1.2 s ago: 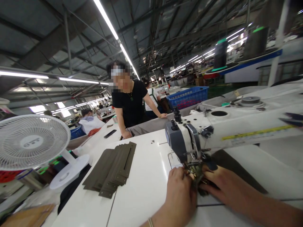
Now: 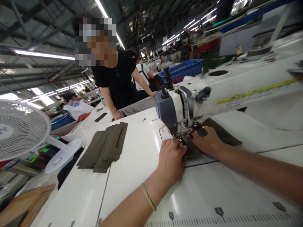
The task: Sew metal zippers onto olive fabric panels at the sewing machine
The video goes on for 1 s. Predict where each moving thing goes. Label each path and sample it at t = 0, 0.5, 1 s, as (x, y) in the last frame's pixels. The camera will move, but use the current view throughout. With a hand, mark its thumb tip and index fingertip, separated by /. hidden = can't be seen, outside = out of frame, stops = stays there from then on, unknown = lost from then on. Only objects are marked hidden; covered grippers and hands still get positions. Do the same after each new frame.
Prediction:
olive fabric panel with metal zipper: (208, 131) (206, 137) (206, 134)
left hand: (182, 154)/(187, 151) (185, 160)/(190, 158) (185, 155)/(186, 154)
right hand: (188, 133)/(191, 139) (200, 154)/(186, 154) (198, 150)/(184, 151)

